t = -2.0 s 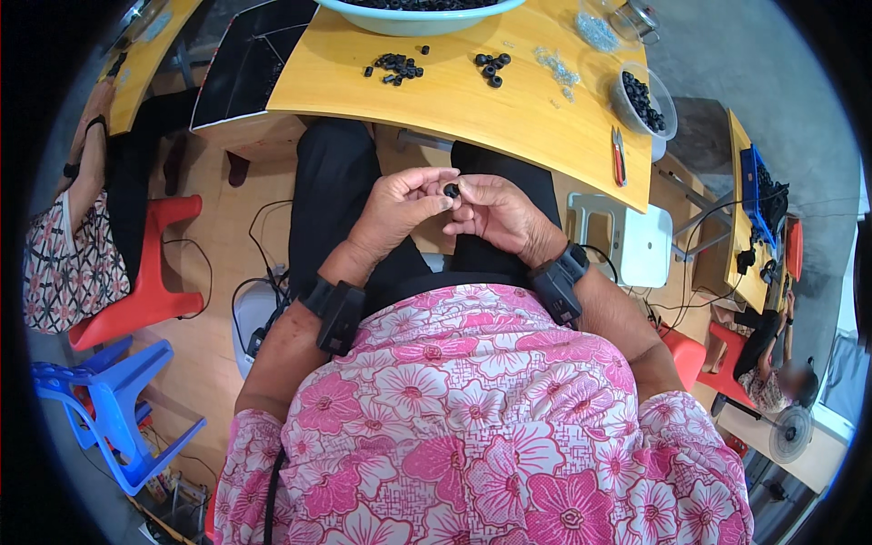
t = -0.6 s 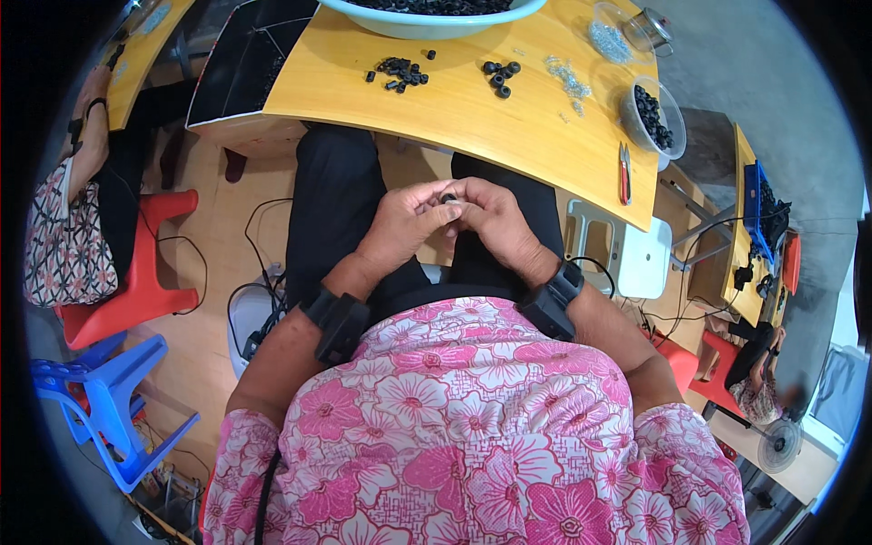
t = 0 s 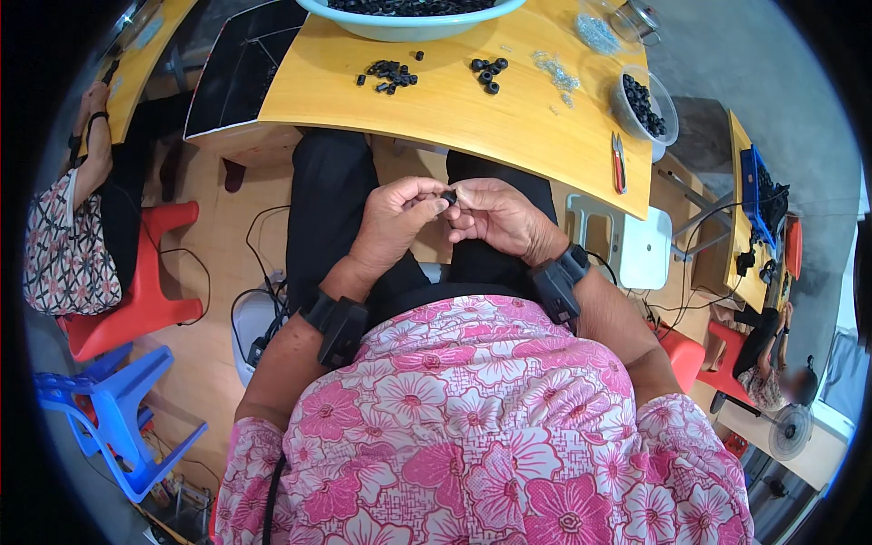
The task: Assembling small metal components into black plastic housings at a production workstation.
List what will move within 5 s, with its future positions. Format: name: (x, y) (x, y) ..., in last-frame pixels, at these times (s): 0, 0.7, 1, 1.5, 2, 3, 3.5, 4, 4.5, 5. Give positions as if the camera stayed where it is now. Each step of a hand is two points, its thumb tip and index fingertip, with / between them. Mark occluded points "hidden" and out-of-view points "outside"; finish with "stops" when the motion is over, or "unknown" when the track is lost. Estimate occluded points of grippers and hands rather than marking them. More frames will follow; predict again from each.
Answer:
black plastic housing: (501, 63) (501, 63) (501, 63) (501, 63) (501, 63) (501, 63) (511, 70) (454, 178) (440, 186) (437, 194)
right hand: (463, 185)/(451, 201) (450, 200)/(441, 205) (446, 205)/(438, 206) (446, 203)/(437, 203) (447, 194)/(437, 195) (535, 88)/(530, 62) (515, 84)/(510, 71) (461, 187)/(455, 171) (448, 199)/(442, 182) (469, 184)/(463, 170)

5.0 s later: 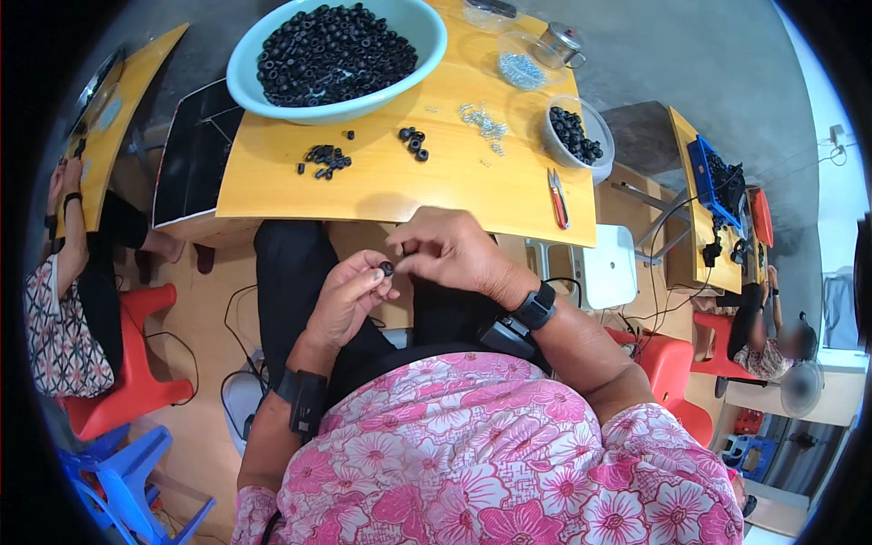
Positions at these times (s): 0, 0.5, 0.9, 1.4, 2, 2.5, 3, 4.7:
black plastic housing: (386, 270) (386, 259) (386, 261) (382, 252) (374, 248) (368, 246) (359, 251) (388, 270)
small metal spring: (485, 163) (487, 163) (482, 169) (415, 208) (376, 244) (369, 249) (359, 251) (389, 271)
left hand: (379, 271)/(387, 265) (379, 263)/(385, 257) (381, 264)/(388, 257) (380, 253)/(387, 249) (374, 249)/(383, 243) (370, 247)/(379, 239) (371, 250)/(377, 241) (389, 273)/(394, 254)
right hand: (415, 254)/(407, 241) (496, 169)/(496, 162) (494, 173)/(491, 170) (435, 206)/(434, 200) (400, 250)/(398, 237) (397, 243)/(384, 227) (385, 244)/(374, 232) (405, 264)/(398, 254)

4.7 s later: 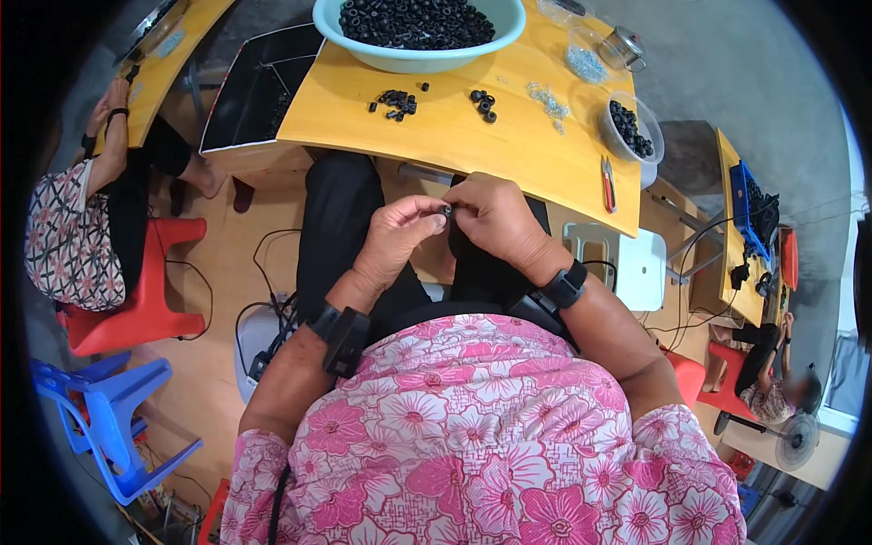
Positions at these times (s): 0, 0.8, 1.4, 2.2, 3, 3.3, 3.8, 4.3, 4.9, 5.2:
right hand: (457, 214)/(452, 203) (455, 204)/(447, 196) (461, 196)/(453, 189) (457, 201)/(452, 192) (455, 204)/(447, 196) (457, 205)/(450, 196) (458, 204)/(453, 193) (465, 208)/(452, 197) (453, 206)/(446, 201) (449, 202)/(441, 198)

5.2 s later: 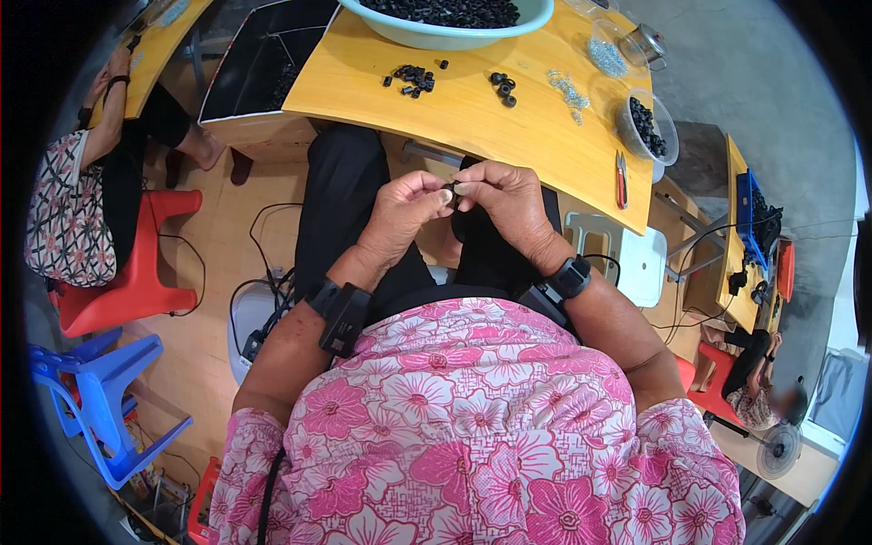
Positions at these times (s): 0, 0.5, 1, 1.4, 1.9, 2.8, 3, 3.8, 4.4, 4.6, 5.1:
left hand: (445, 194)/(451, 190) (444, 192)/(450, 189) (445, 194)/(450, 190) (448, 196)/(453, 191) (450, 200)/(454, 189) (451, 202)/(452, 192) (452, 204)/(452, 192) (465, 207)/(469, 169) (470, 207)/(470, 174) stops
right hand: (462, 185)/(454, 180) (463, 182)/(454, 178) (464, 182)/(454, 177) (471, 182)/(463, 182) (471, 186)/(458, 197) (470, 185)/(459, 202) (470, 185)/(460, 203) (465, 200)/(459, 190) stops

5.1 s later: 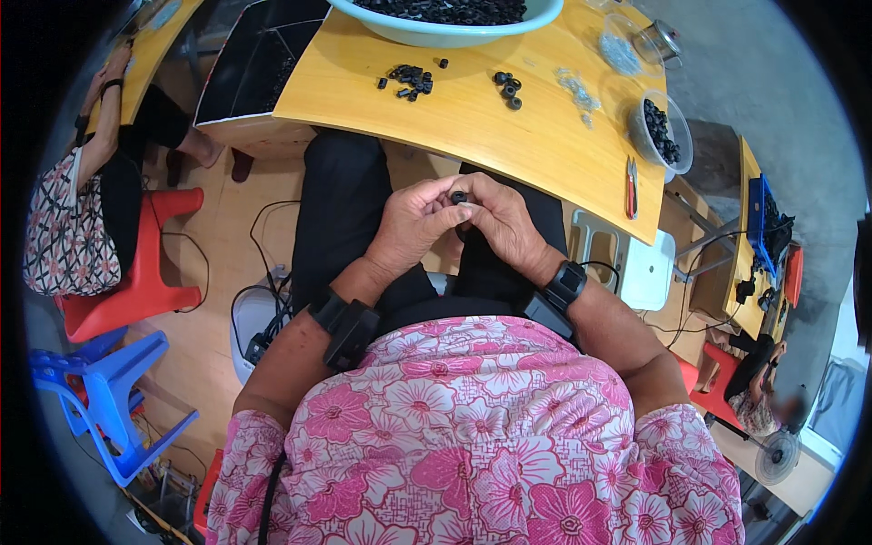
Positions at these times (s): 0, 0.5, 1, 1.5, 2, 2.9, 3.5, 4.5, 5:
black plastic housing: (458, 198) (457, 201) (458, 194) (456, 197) (454, 196) (451, 201) (451, 204) (486, 177) hidden
left hand: (469, 212)/(469, 182) (471, 217)/(471, 183) (467, 213)/(469, 180) (455, 207)/(453, 194) (452, 205)/(451, 196) (461, 208)/(465, 188) (458, 213)/(468, 195) (437, 191)/(451, 186) (445, 199)/(454, 186)
right hand: (463, 208)/(454, 196) (465, 212)/(458, 199) (464, 202)/(455, 196) (468, 187)/(460, 207) (469, 187)/(459, 207) (456, 204)/(448, 206) (457, 210)/(448, 207) (495, 184)/(491, 185) (672, 124)/(681, 128)

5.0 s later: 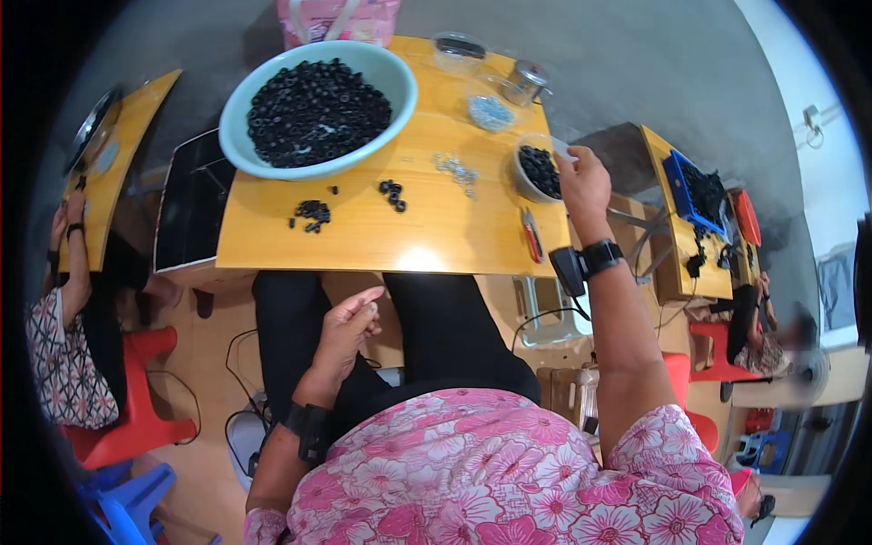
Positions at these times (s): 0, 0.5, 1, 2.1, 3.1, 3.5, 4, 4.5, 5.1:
black plastic housing: (401, 206) (401, 206) hidden hidden (394, 237) (377, 296) (372, 302) stops
small metal spring: hidden hidden hidden hidden hidden hidden (474, 199) (483, 202) (510, 194)
right hand: (554, 158)/(565, 156) (410, 179)/(408, 172) (350, 211)/(341, 198) (353, 208)/(353, 195) (402, 247)/(401, 233) (387, 304)/(374, 292) (429, 261)/(427, 254) (489, 207)/(492, 201) (512, 209)/(519, 191)

